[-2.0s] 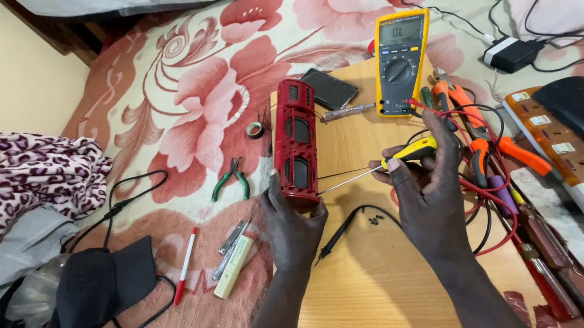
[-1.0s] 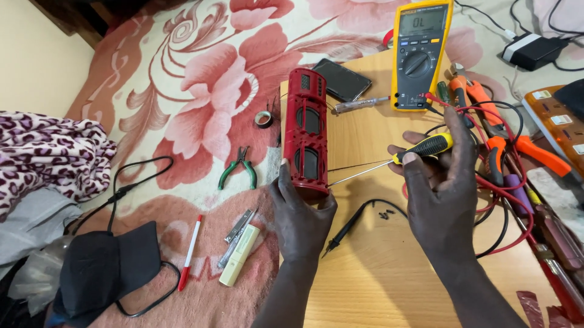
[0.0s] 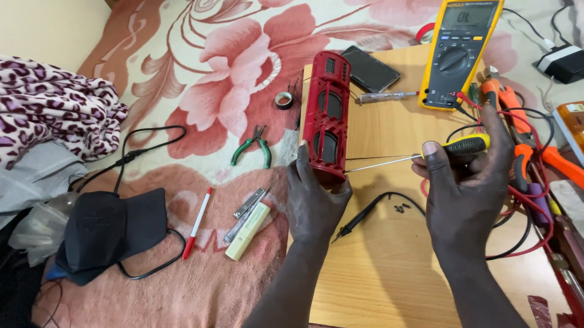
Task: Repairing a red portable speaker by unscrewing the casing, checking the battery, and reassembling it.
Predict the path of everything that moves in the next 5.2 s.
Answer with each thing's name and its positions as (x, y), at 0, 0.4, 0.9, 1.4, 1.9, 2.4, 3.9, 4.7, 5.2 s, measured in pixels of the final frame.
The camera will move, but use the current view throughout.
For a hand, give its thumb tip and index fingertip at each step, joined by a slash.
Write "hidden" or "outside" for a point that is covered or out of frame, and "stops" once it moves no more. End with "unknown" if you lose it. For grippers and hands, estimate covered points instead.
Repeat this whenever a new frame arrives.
right hand: (434, 142)/(486, 109) (438, 143)/(480, 116) (440, 144)/(479, 117) (440, 142)/(478, 118) (448, 153)/(500, 113) (436, 141)/(480, 117) (438, 151)/(495, 114) (438, 140)/(491, 113) (436, 140)/(481, 116)

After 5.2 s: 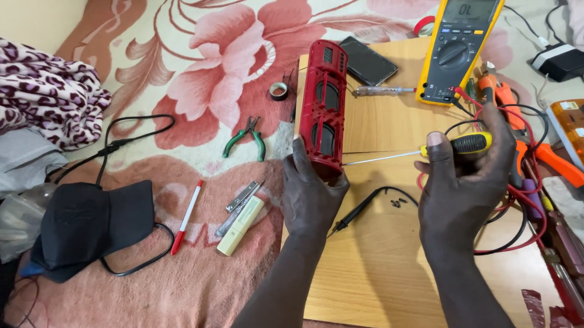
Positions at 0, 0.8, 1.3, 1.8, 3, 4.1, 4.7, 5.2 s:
right hand: (439, 133)/(486, 108) (438, 134)/(494, 104) (431, 132)/(482, 104) (435, 132)/(486, 105) (439, 146)/(488, 98) (432, 126)/(476, 106) (431, 131)/(487, 99) (429, 130)/(476, 100)

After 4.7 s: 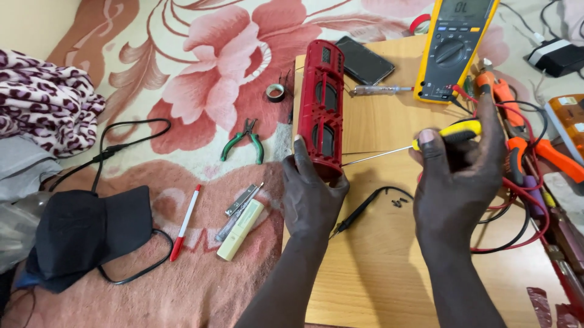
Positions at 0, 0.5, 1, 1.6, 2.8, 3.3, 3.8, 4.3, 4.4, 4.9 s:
yellow and black screwdriver: (433, 140) (434, 143) (432, 140) (430, 140) (507, 147) (512, 149) (512, 149) (509, 149) (512, 149) (522, 147)
left hand: (340, 179)/(296, 140) (340, 180)/(298, 139) (339, 180)/(297, 140) (339, 179)/(296, 139) (385, 186)/(384, 189) (376, 196)/(388, 198) (370, 193)/(385, 190) (380, 191)/(387, 194) (381, 188)/(388, 188) (396, 169)/(394, 170)
right hand: (430, 131)/(486, 97) (428, 130)/(475, 98) (436, 141)/(475, 100) (425, 130)/(461, 105) (530, 132)/(565, 116) (534, 133)/(569, 116) (535, 135)/(572, 117) (532, 135)/(567, 115) (533, 135)/(569, 117) (552, 131)/outside

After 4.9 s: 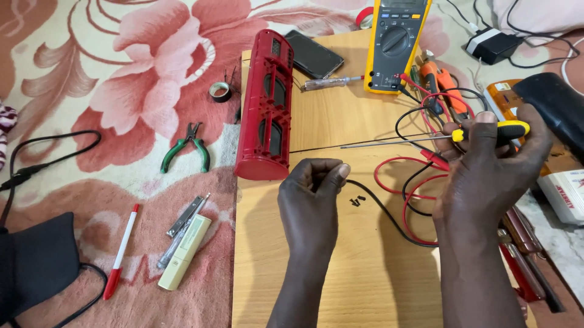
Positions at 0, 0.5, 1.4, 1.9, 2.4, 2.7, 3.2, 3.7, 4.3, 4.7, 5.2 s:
yellow and black screwdriver: (464, 134) (453, 135) (433, 131) (439, 129) (419, 116) (395, 122) (386, 123) (378, 124) (379, 122) (378, 116) (377, 112)
small black screw: hidden (334, 160) (329, 160) (323, 155) (296, 140) (277, 145) (269, 149) (264, 150) hidden hidden hidden
left hand: (345, 167)/(344, 167) (332, 165)/(333, 157) (322, 161)/(325, 156) (337, 168)/(315, 147) (287, 159)/(204, 152) (284, 161)/(237, 138) (286, 162)/(240, 138) (288, 160)/(241, 139) (295, 159)/(246, 136) stops
right hand: (489, 116)/(518, 108) (472, 117)/(504, 101) (444, 116)/(479, 94) (454, 112)/(487, 93) (429, 105)/(478, 79) (400, 116)/(443, 75) (390, 117)/(431, 82) (383, 116)/(422, 81) (376, 110)/(428, 76) (382, 102)/(430, 68) (381, 103)/(431, 63)

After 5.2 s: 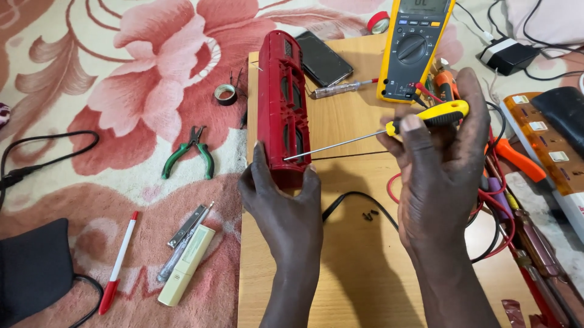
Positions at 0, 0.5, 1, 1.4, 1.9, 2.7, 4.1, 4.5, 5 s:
yellow and black screwdriver: (401, 126) (400, 128) (399, 125) (399, 123) (400, 127) (398, 124) (397, 125) (396, 127) (502, 140)
right hand: (408, 118)/(461, 76) (404, 114)/(462, 77) (414, 123)/(469, 72) (410, 121)/(467, 71) (413, 113)/(466, 76) (404, 113)/(462, 73) (396, 114)/(448, 77) (397, 115)/(442, 91) (543, 108)/(530, 117)

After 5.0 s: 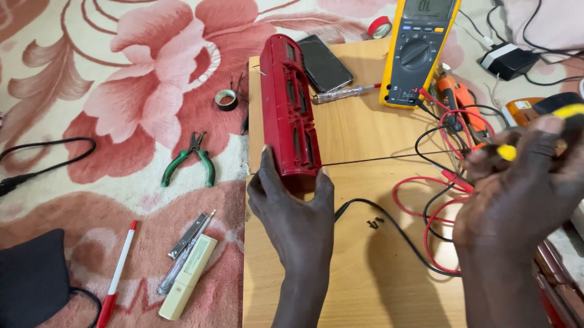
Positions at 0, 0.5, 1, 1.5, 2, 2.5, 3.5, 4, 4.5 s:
red portable speaker: (288, 112) (286, 112) (281, 95) (341, 80) (307, 103) (331, 92) (309, 93) (293, 110) (282, 118)
yellow and black screwdriver: (514, 149) (397, 167) (394, 195) (394, 195) (394, 195) (394, 195) (394, 195) (394, 195) hidden
left hand: (320, 175)/(266, 148) (310, 172)/(250, 141) (279, 158)/(250, 137) (333, 173)/(323, 136) (303, 150)/(323, 132) (290, 144)/(312, 119) (285, 149)/(282, 115) (295, 142)/(291, 121) (310, 147)/(288, 119)
right hand: (556, 117)/(541, 125) (393, 168)/(400, 136) (395, 148)/(404, 131) (357, 159)/(358, 117) (324, 196)/(380, 119) (388, 157)/(360, 142) (328, 182)/(365, 120) (322, 193)/(363, 120) (325, 202)/(360, 126)

